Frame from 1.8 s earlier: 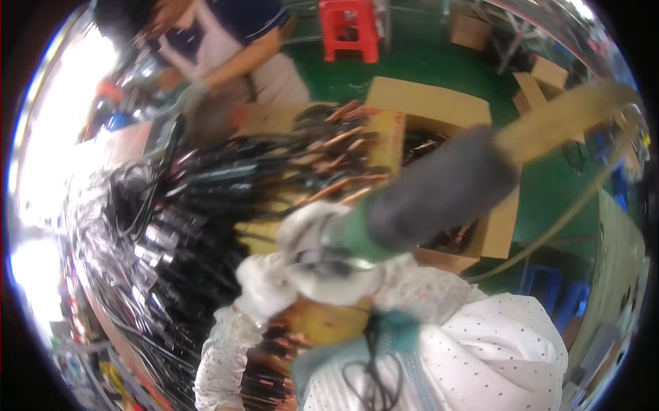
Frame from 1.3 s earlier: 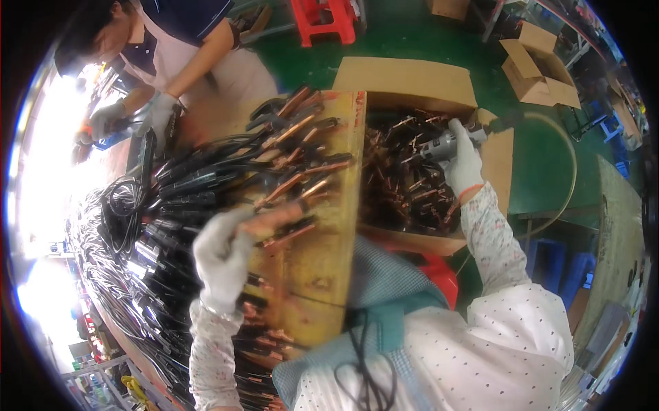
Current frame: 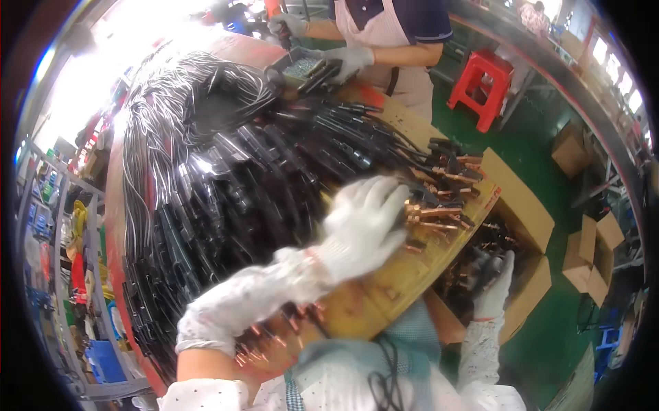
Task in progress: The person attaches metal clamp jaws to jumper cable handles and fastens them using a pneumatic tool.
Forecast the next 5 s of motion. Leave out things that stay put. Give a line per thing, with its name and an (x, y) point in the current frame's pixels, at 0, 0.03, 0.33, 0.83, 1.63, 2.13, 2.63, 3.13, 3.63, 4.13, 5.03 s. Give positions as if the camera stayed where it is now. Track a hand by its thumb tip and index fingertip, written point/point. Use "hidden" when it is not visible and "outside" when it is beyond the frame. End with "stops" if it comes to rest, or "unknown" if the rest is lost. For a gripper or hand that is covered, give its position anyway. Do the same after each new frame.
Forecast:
copper and black clamp jaws: (473, 270) (473, 270) (420, 271) (386, 258) (384, 266) (395, 256) (406, 245) (408, 242) (406, 250) (404, 260) (374, 266)
left hand: (392, 246)/(396, 210) (399, 233)/(399, 189) (388, 255)/(402, 220) (386, 245)/(393, 217) (321, 273)/(326, 237) (329, 247)/(331, 239) (361, 257)/(351, 250) (364, 258)/(357, 254) (380, 269)/(377, 264) (368, 260)/(375, 252) (365, 260)/(360, 260)
right hand: (501, 253)/(488, 259) (502, 243)/(488, 249) (437, 255)/(422, 269) (376, 249)/(389, 247) (381, 259)/(384, 255) (386, 246)/(393, 243) (400, 238)/(401, 239) (401, 238)/(402, 237) (404, 238)/(407, 231) (399, 270)/(405, 248) (372, 276)/(375, 254)

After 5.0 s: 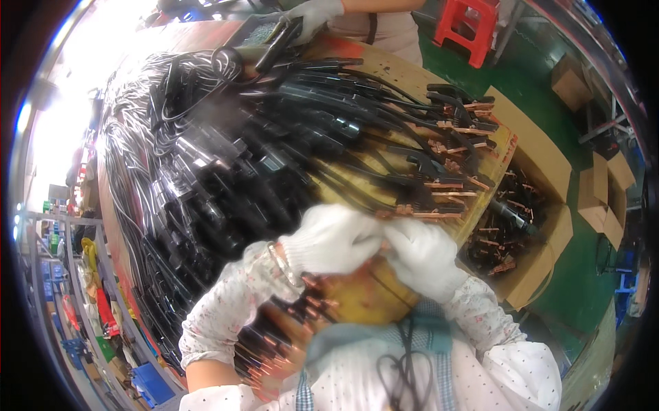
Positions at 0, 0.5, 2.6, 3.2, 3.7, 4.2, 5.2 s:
silver and green pneumatic screwdriver: (514, 214) (514, 214) (577, 196) (556, 270) (518, 258) (461, 260) (477, 286)
copper and black clamp jaws: (387, 245) (389, 235) (422, 225) (405, 227) (408, 227) (407, 227) (411, 224)
left hand: (375, 243)/(370, 241) (364, 240)/(361, 236) (396, 233)/(385, 226) (377, 238)/(372, 224) (383, 241)/(375, 227) (386, 243)/(370, 236) (387, 242)/(373, 235)
right hand: (386, 255)/(386, 232) (385, 246)/(386, 224) (609, 182)/(591, 153) (493, 235)/(485, 238) (451, 238)/(486, 150) (435, 268)/(457, 202) (429, 277)/(452, 221)

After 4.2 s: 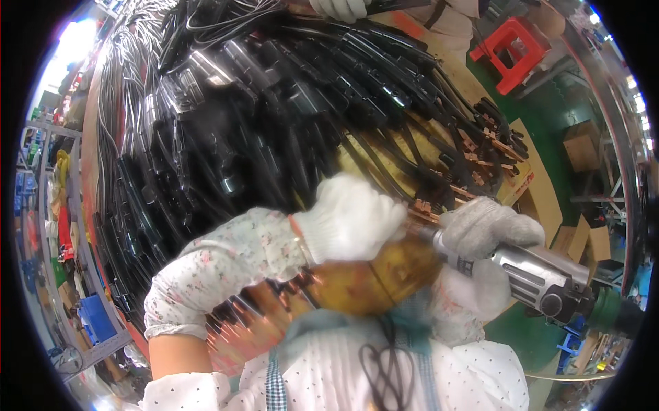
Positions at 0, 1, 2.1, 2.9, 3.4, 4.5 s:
silver and green pneumatic screwdriver: (544, 286) (540, 305) (490, 265) stops
copper and black clamp jaws: (418, 223) (424, 221) (442, 222) stops
black jumper cable with handle sleeve: (332, 171) (335, 169) (378, 172) stops
black jumper cable with handle sleeve: hidden hidden hidden hidden (295, 148) (320, 154)
left hand: (390, 231)/(376, 220) (391, 231)/(378, 219) (386, 178)/(394, 153) (328, 196)/(351, 186) (342, 202)/(340, 191) (375, 220)/(380, 210)
right hand: (479, 281)/(509, 222) (473, 289)/(500, 239) (516, 264)/(521, 256) (418, 260)/(419, 258) (453, 209)/(462, 197) (404, 263)/(416, 246)

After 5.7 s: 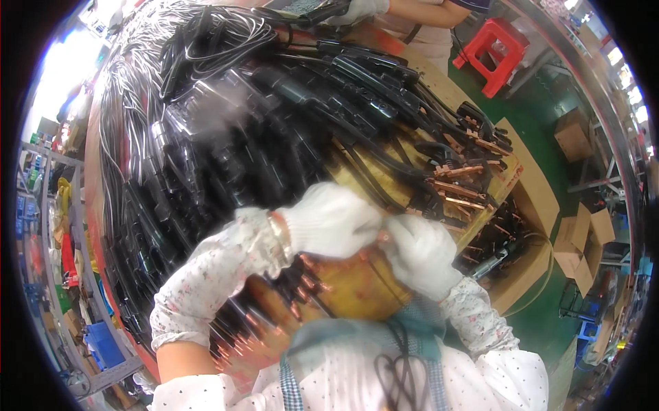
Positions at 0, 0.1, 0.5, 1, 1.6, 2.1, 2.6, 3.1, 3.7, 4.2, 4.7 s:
silver and green pneumatic screwdriver: (491, 262) (491, 262) (491, 262) (491, 262) (501, 252) (538, 240) (536, 235) (537, 241) (529, 247) (523, 254) (462, 220)
copper and black clamp jaws: (386, 236) (385, 234) (377, 232) (385, 241) (395, 236) (409, 233) (403, 228) (404, 228) (396, 227) (391, 229) hidden
black jumper cable with handle sleeve: (322, 179) (321, 171) (321, 174) (300, 171) (311, 168) (328, 173) (319, 177) (322, 177) (320, 178) (318, 178) hidden
left hand: (362, 234)/(355, 234) (360, 227)/(357, 224) (347, 231)/(349, 223) (352, 236)/(361, 221) (366, 228)/(376, 214) (380, 228)/(382, 213) (369, 232)/(368, 219) (369, 232)/(368, 221) (358, 230)/(364, 226) (356, 232)/(362, 225) (358, 223)/(358, 219)
right hand: (388, 248)/(387, 220) (385, 247)/(386, 220) (374, 241)/(381, 221) (419, 256)/(428, 235) (480, 255)/(489, 257) (550, 233)/(549, 201) (468, 226)/(497, 180) (463, 236)/(492, 187) (444, 242)/(475, 203) (437, 250)/(463, 213) (420, 217)/(422, 221)

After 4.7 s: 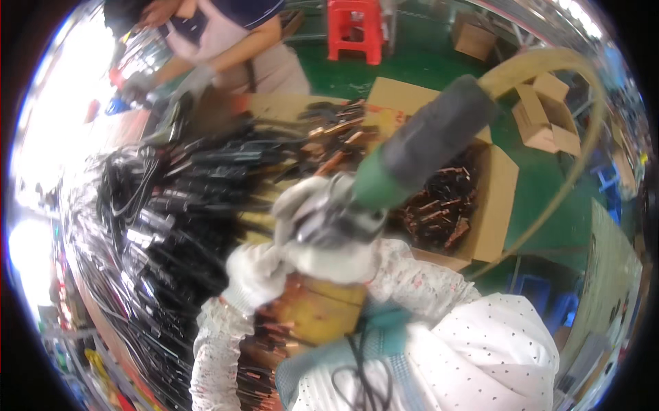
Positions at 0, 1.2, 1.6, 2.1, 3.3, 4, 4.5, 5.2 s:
silver and green pneumatic screwdriver: (362, 206) (440, 189) stops
copper and black clamp jaws: hidden hidden (487, 188) (345, 272) (318, 258) (312, 264) (306, 265) (296, 266)
left hand: (286, 262)/(283, 260) (272, 282)/(276, 273) (274, 274)/(274, 266) (284, 267)/(275, 268) (291, 265)/(295, 252) (290, 270)/(292, 270) (289, 268)/(291, 269) (285, 277)/(276, 274)
right hand: (288, 240)/(298, 241) (419, 193)/(420, 191) (500, 176)/(487, 162) (332, 281)/(322, 258) (325, 271)/(316, 252) (321, 269)/(307, 250) (319, 272)/(306, 257) (301, 274)/(303, 259)

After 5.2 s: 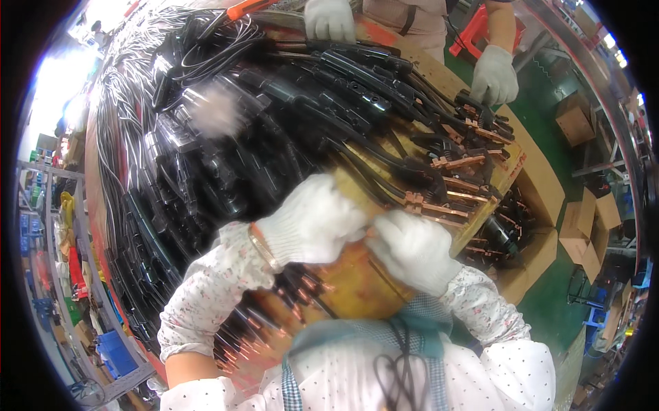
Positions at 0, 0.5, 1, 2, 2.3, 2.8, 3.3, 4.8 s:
silver and green pneumatic screwdriver: (497, 230) (497, 230) (501, 223) (547, 220) (533, 225) (532, 240) (530, 250) (504, 238)
copper and black clamp jaws: (370, 232) (384, 238) (400, 242) (395, 227) (397, 223) (395, 219) (391, 215) (414, 214)
black jumper cable with handle sleeve: (307, 176) (299, 172) (313, 173) (308, 177) (310, 176) (310, 176) (309, 175) (356, 154)
left hand: (350, 236)/(344, 229) (346, 229)/(348, 220) (366, 239)/(373, 217) (365, 226)/(372, 213) (374, 232)/(366, 215) (373, 229)/(365, 215) (371, 227)/(368, 212) (387, 217)/(400, 190)
right hand: (369, 242)/(381, 229) (417, 251)/(425, 234) (498, 220)/(492, 216) (515, 223)/(518, 163) (461, 225)/(486, 172) (444, 242)/(475, 194) (436, 250)/(464, 203) (510, 222)/(504, 223)

